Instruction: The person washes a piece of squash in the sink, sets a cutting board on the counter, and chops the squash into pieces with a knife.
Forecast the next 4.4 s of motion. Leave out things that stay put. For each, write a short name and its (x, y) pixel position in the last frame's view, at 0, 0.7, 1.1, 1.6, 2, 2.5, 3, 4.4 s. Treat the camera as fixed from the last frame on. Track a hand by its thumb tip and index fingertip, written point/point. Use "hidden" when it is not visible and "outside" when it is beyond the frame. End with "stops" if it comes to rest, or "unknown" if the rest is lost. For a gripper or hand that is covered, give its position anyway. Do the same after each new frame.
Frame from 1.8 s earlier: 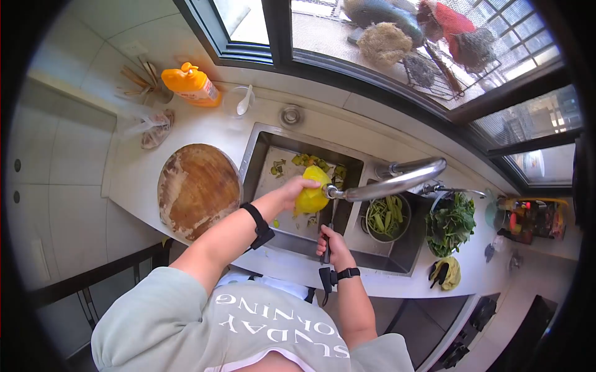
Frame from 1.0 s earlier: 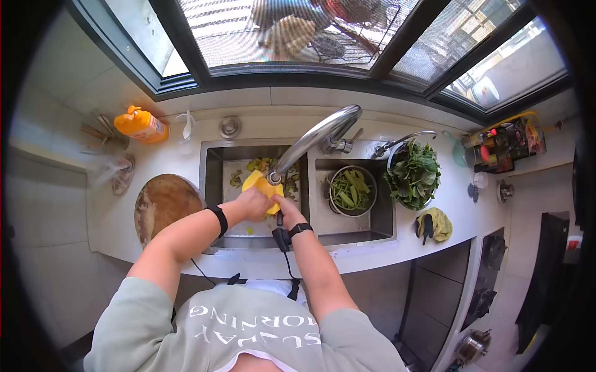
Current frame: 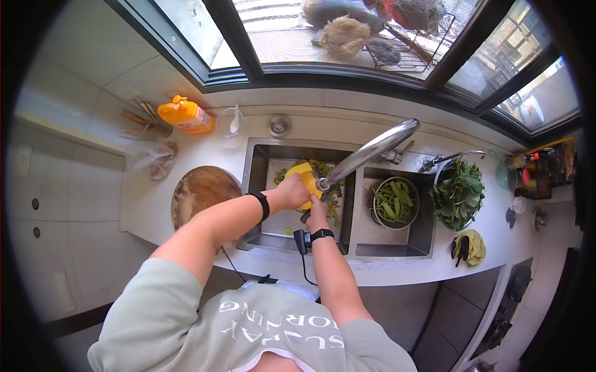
peeled yellow squash: (304, 182) (303, 180) (310, 182) (304, 186) (304, 183) (311, 184) (310, 191) (309, 204)
dark cleaver knife: (319, 198) (309, 210) (316, 215) (310, 217) (310, 215) (314, 218) (314, 222) (336, 198)
left hand: (308, 200)/(298, 199) (308, 195)/(301, 196) (335, 196)/(338, 185) (299, 213)/(303, 200) (305, 219)/(301, 203) (313, 210)/(303, 201) (313, 214)/(305, 208) (301, 217)/(304, 201)
right hand: (311, 193)/(310, 190) (311, 190)/(310, 188) (320, 195)/(315, 197) (310, 197)/(312, 194) (310, 196)/(308, 195) (313, 198)/(311, 197) (315, 200)/(312, 203) (331, 201)/(328, 210)

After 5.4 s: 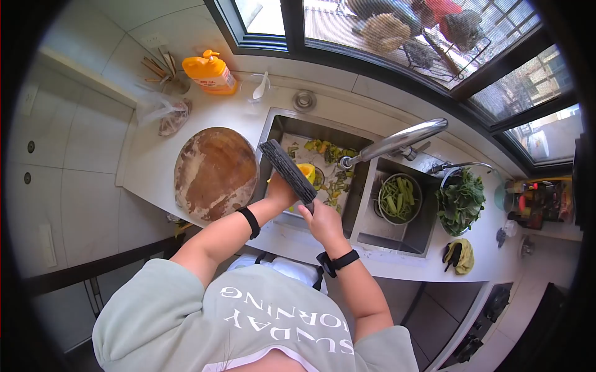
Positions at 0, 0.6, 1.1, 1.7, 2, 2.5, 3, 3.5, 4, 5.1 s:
peeled yellow squash: (300, 176) (288, 186) (293, 179) (349, 160) (338, 165) (296, 165) (201, 167) (184, 179) (194, 173) (196, 171)
dark cleaver knife: (290, 174) (312, 169) (331, 162) (417, 196) (426, 168) (420, 169) (331, 227) (181, 171) (180, 167) (195, 167)
left hand: (308, 185)/(305, 173) (293, 198)/(284, 184) (296, 190)/(286, 181) (350, 173)/(347, 160) (322, 178)/(330, 167) (294, 177)/(292, 166) (208, 187)/(203, 181) (182, 183)/(170, 175) (187, 173)/(178, 165) (190, 173)/(180, 170)
right hand: (300, 208)/(313, 212) (312, 198)/(324, 204) (336, 184)/(339, 185) (409, 216)/(407, 222) (420, 186)/(420, 191) (415, 193)/(422, 190) (314, 257)/(331, 247) (190, 201)/(194, 191) (193, 193)/(195, 188) (208, 190)/(214, 188)

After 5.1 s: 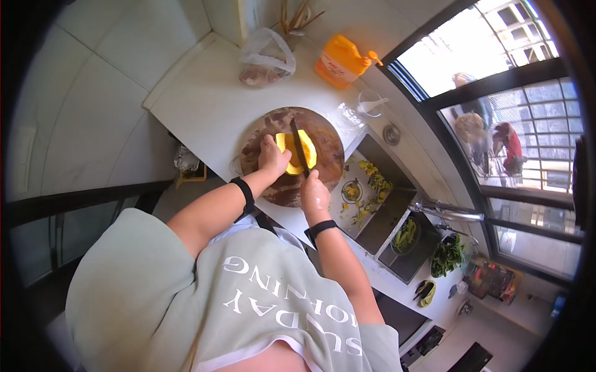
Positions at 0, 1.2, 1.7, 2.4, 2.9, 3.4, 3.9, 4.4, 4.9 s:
peeled yellow squash: (295, 152) (288, 158) (283, 161) (288, 156) (295, 143) (286, 161) (287, 160) (285, 159) (285, 164)
dark cleaver knife: (300, 149) (291, 149) (284, 154) (310, 144) (315, 147) (308, 154) (290, 161) (288, 155) (282, 158)
left hand: (287, 151)/(272, 140) (276, 155)/(263, 147) (273, 155)/(262, 149) (277, 163)/(280, 151) (290, 159)/(299, 149) (279, 170)/(288, 157) (280, 164)/(287, 158) stops
right hand: (309, 180)/(313, 180) (304, 182)/(311, 178) (292, 185)/(297, 187) (315, 171)/(320, 168) (320, 172)/(325, 167) (317, 184)/(318, 172) (313, 193)/(312, 179) (309, 183)/(307, 172) (305, 187)/(303, 178)

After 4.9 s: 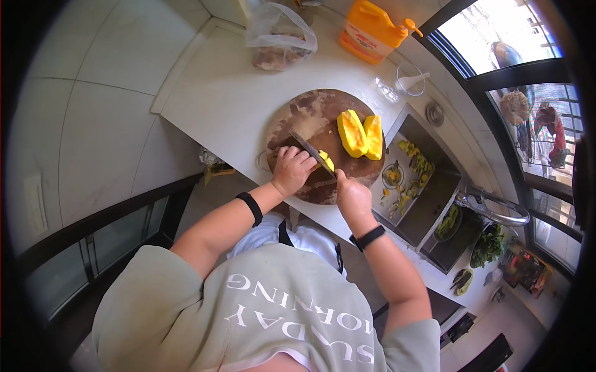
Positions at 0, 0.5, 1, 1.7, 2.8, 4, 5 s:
peeled yellow squash: (319, 162) (312, 163) (313, 164) (308, 167) (307, 166) (303, 161) (297, 161)
dark cleaver knife: (314, 154) (313, 161) (316, 151) (324, 148) (312, 164) (324, 144) (292, 159)
left hand: (313, 167)/(317, 160) (307, 169)/(313, 162) (309, 169)/(311, 163) (305, 170)/(307, 163) (298, 168)/(301, 164) (296, 168)/(303, 159) (292, 174)/(296, 165)
right hand: (344, 187)/(340, 176) (347, 192)/(343, 183) (345, 183)/(344, 175) (342, 182)/(344, 178) (344, 197)/(343, 189) (343, 180)/(348, 172) (323, 189)/(323, 185)

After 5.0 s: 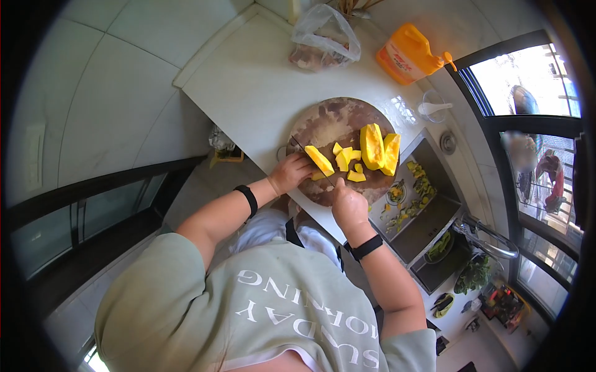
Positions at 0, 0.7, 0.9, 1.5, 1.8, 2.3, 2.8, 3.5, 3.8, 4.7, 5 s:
peeled yellow squash: (318, 163) (316, 151) (316, 151) (320, 157) (325, 153) (327, 151) (327, 152) (325, 150) (324, 151) (330, 149) (325, 152)
dark cleaver knife: (314, 160) (319, 150) (323, 152) (356, 155) (344, 157) (332, 158) (328, 149) (321, 143) (331, 141) (329, 143) (326, 147)
left hand: (310, 175)/(316, 167) (312, 102)/(312, 98) (320, 97)/(320, 90) (305, 169)/(325, 151) (319, 167)/(323, 152) (322, 162)/(329, 150) (324, 160)/(326, 151) (323, 161)/(326, 150) (318, 168)/(322, 159) (324, 162)/(327, 156) (323, 164)/(324, 157)
right hand: (339, 195)/(340, 191) (333, 179)/(336, 179) (335, 177)/(341, 177) (363, 193)/(367, 186) (355, 197)/(357, 183) (350, 200)/(350, 181) (342, 186)/(345, 175) (339, 180)/(340, 172) (346, 177)/(348, 170) (343, 178)/(345, 173) (349, 190)/(350, 181)

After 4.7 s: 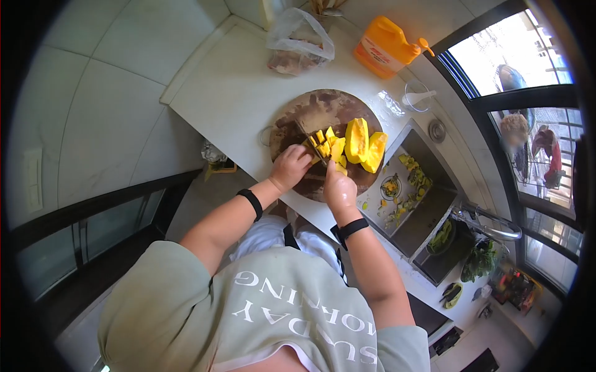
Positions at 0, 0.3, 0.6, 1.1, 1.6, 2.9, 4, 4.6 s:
dark cleaver knife: (313, 143) (309, 148) (307, 151) (332, 143) (320, 152) (316, 140) (304, 141) (299, 141)
right hand: (330, 176)/(332, 171) (336, 188)/(336, 178) (330, 184)/(330, 180) (344, 172)/(349, 164) (346, 190)/(346, 179) (339, 178)/(341, 173) (323, 173)/(329, 170) (322, 173)/(327, 168)

